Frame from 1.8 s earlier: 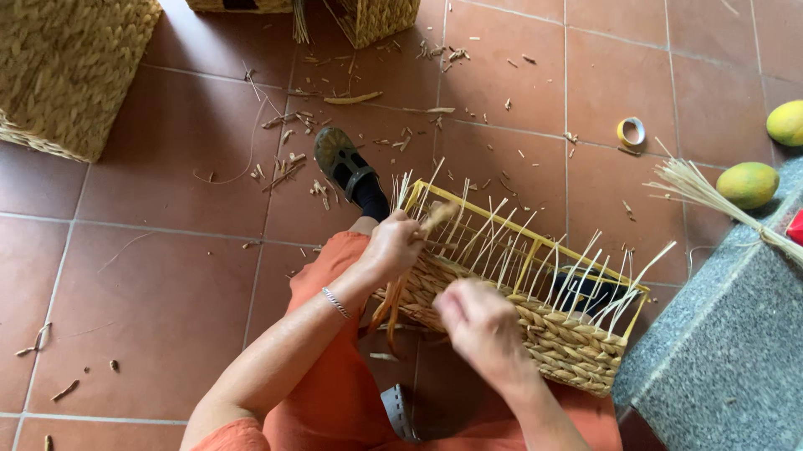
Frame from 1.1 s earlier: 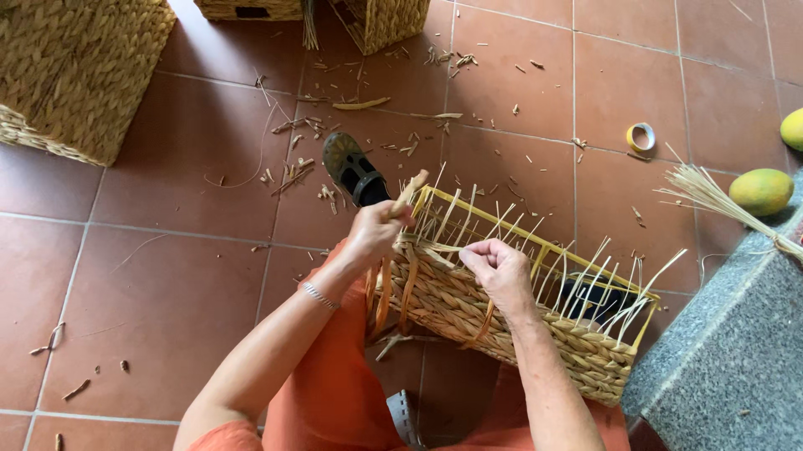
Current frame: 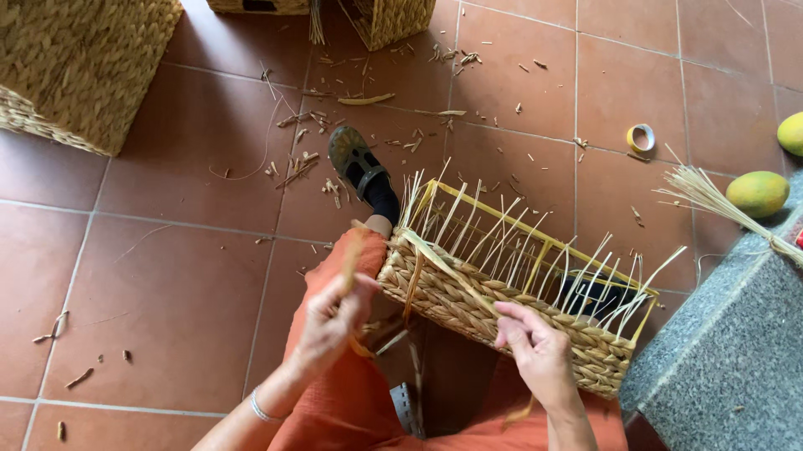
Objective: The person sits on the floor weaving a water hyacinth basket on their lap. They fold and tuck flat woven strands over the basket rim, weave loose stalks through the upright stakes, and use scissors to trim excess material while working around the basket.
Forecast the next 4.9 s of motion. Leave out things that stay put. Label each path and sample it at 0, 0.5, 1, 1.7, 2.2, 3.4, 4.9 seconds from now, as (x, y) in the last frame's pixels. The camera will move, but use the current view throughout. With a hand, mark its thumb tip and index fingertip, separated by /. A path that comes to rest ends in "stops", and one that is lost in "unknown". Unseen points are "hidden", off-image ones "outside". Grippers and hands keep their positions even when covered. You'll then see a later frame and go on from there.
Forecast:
wide dried water hyacinth stalk: (341, 307) (437, 327) (447, 350) (574, 341) (622, 450) outside hidden
left hand: (363, 294)/(372, 296) (443, 335)/(453, 327) (454, 271)/(472, 247) (517, 364)/(492, 378) (395, 446)/(384, 440) (341, 308)/(347, 297) (407, 226)/(411, 210)
right hand: (504, 317)/(500, 299) (462, 310)/(461, 290) (457, 327)/(463, 302) (710, 285)/(695, 287) outside outside (445, 264)/(447, 251)

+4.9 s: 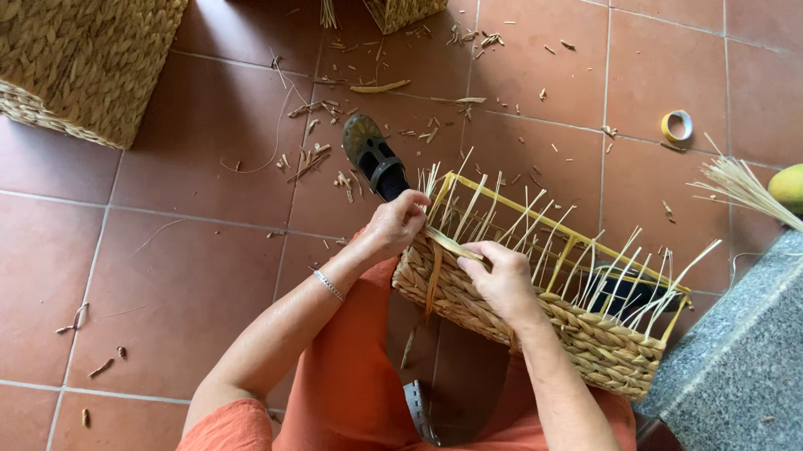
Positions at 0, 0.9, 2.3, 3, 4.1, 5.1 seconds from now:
left hand: (421, 221)/(426, 204) (426, 228)/(425, 216) (422, 235)/(433, 220) (419, 208)/(424, 212) (428, 212)/(437, 206) (392, 218)/(395, 216)
right hand: (461, 262)/(462, 248) (516, 267)/(498, 249) (464, 248)/(460, 239) (460, 257)/(456, 243) (454, 220)/(457, 216) (483, 210)/(447, 227)

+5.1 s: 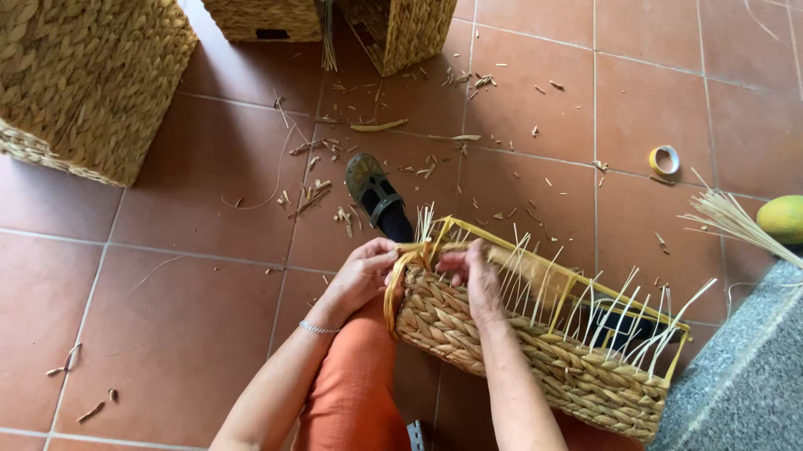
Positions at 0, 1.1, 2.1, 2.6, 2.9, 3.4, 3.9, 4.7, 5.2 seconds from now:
partly woven basket with yellow frame: (537, 331) (539, 328) (539, 324) (508, 259) (497, 278) (486, 325) (490, 356) (476, 349) (488, 364)
left hand: (392, 253)/(394, 251) (298, 234)/(316, 252) (367, 219)/(347, 206) (340, 206)/(334, 184) (385, 288)/(368, 230) (382, 355)/(386, 318) (354, 252)/(354, 212) (545, 379)/(562, 365) (532, 393)/(540, 410)
right hand: (480, 244)/(446, 260) (431, 268)/(429, 258) (421, 252)/(426, 261) (589, 264)/(582, 265) (619, 330)/(608, 333) (591, 384)/(593, 377) (582, 414)/(603, 416) (581, 434)/(591, 417) (574, 419)/(585, 421)

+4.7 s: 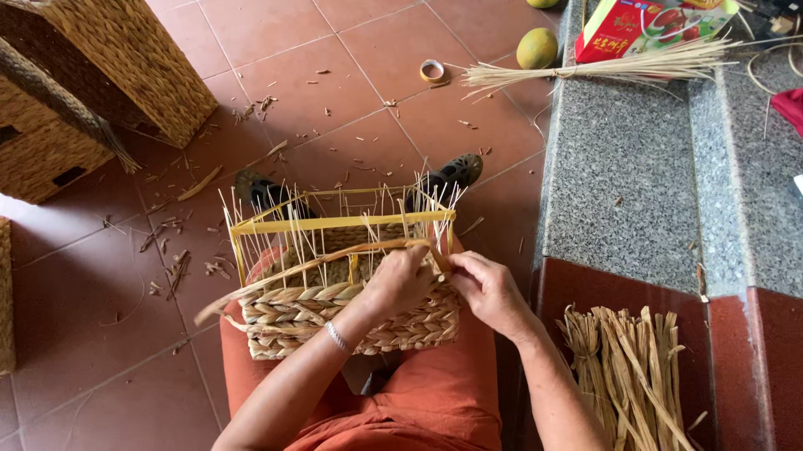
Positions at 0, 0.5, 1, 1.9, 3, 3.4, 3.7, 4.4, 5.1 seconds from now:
partly woven basket with yellow frame: (348, 278) (349, 278) (348, 279) (306, 276) (363, 270) (363, 270) (363, 270) (351, 275) (345, 274)
long dried water hyacinth stalk: hidden hidden hidden outside (473, 383) (313, 346) (242, 371) (268, 340) (292, 310)
left hand: (424, 265)/(430, 247) (390, 274)/(415, 284) (366, 290)/(384, 277) (225, 296)/(211, 304) (356, 315)/(372, 308) (180, 295)/(202, 292) outside (202, 290)/(202, 278) (429, 283)/(429, 276)
right hand: (452, 278)/(446, 261) (440, 271)/(443, 266) (437, 270)/(442, 269) (613, 352)/(618, 359) (374, 330)/(366, 332) (365, 378)/(373, 387) (427, 395)/(430, 389) (443, 261)/(444, 249) (446, 288)/(451, 284)

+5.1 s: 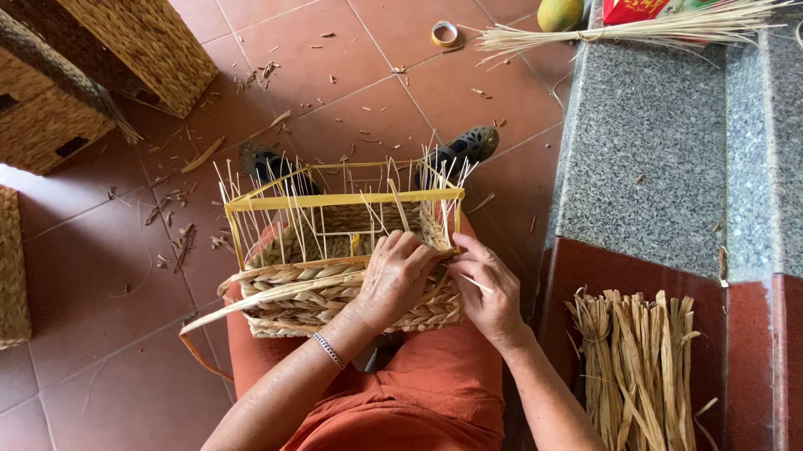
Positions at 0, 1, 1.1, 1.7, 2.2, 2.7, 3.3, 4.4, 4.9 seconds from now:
long dried water hyacinth stalk: (295, 288) (288, 295) (289, 296) (298, 299) (310, 332) (343, 324) (334, 323) (317, 247) (284, 264)
left hand: (435, 262)/(435, 255) (331, 256)/(348, 241) (355, 258)/(379, 244) (412, 232)/(409, 234) (417, 275)/(422, 262) (353, 274)/(351, 276) (362, 318)/(368, 292) (387, 241)/(402, 247) (362, 271)/(354, 244)
right hand: (453, 268)/(458, 264) (436, 265)/(430, 249) (435, 256)/(432, 243) (444, 248)/(441, 240) (434, 248)/(426, 243) (429, 246)/(435, 244) (426, 245)/(413, 243) (433, 247)/(423, 236) (412, 259)/(411, 253)

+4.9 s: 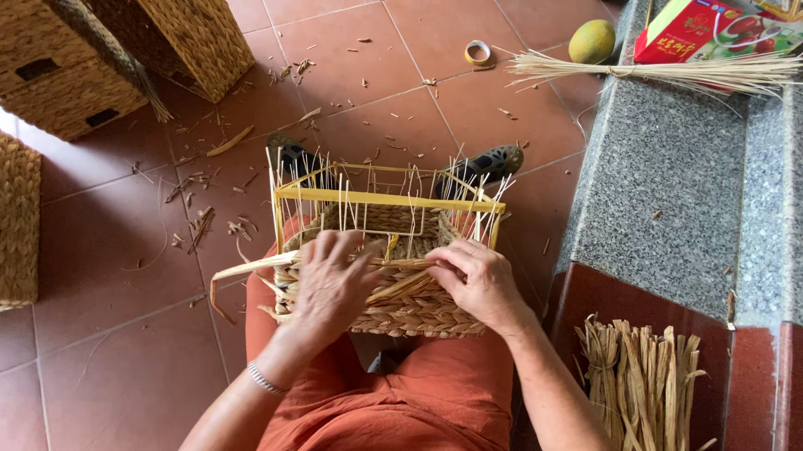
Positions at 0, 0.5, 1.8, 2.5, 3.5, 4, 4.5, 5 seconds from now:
long dried water hyacinth stalk: (307, 257) (310, 282) hidden hidden hidden hidden hidden hidden
left hand: (380, 272)/(377, 245) (360, 280)/(353, 278) (355, 270)/(386, 248) (406, 272)/(413, 269) (281, 273)/(282, 270) (333, 324)/(333, 306) (169, 268)/(165, 272) (403, 298)/(407, 278)
right hand: (432, 266)/(432, 260) (441, 253)/(445, 254) (425, 259)/(426, 250) (427, 250)/(428, 243) (420, 246)/(428, 230) (421, 266)/(417, 254) (397, 279)/(398, 274) (414, 287)/(424, 271)

